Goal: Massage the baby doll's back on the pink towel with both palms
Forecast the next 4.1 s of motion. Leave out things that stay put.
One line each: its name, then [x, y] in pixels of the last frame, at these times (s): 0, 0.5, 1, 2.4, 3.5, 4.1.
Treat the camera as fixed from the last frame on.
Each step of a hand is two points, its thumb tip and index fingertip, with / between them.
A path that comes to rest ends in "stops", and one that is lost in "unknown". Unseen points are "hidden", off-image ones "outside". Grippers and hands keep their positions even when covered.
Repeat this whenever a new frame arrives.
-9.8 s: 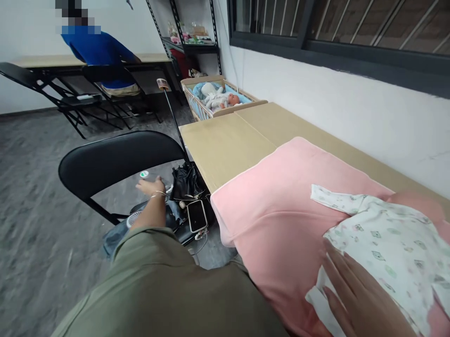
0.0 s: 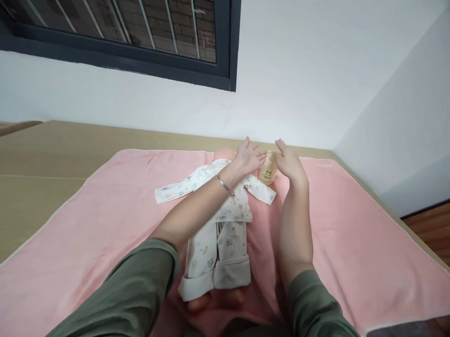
left hand: [249, 137]/[258, 145] [234, 155]/[242, 160] [200, 162]/[223, 157] [120, 217]/[150, 155] [201, 164]/[215, 169] [216, 175]/[218, 167]
right hand: [278, 153]/[275, 141] [271, 160]/[266, 152] [266, 161]/[266, 151] [130, 336]/[143, 228] [221, 184]/[217, 173] [224, 180]/[229, 170]

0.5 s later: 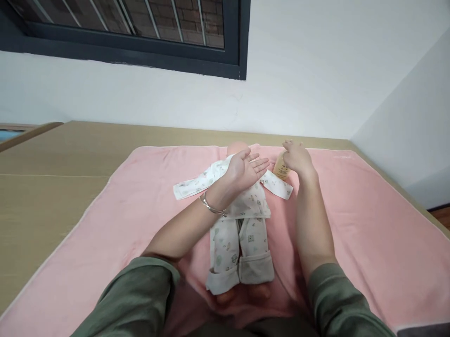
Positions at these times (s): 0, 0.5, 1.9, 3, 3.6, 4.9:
left hand: [251, 150]/[257, 154] [223, 160]/[244, 153] [162, 226]/[183, 157] [217, 160]/[230, 164] [231, 170]/[232, 162] [233, 171]/[233, 161]
right hand: [288, 153]/[282, 145] [283, 154]/[282, 144] [176, 333]/[177, 230] [237, 179]/[232, 168] [239, 175]/[244, 165] [239, 173]/[242, 162]

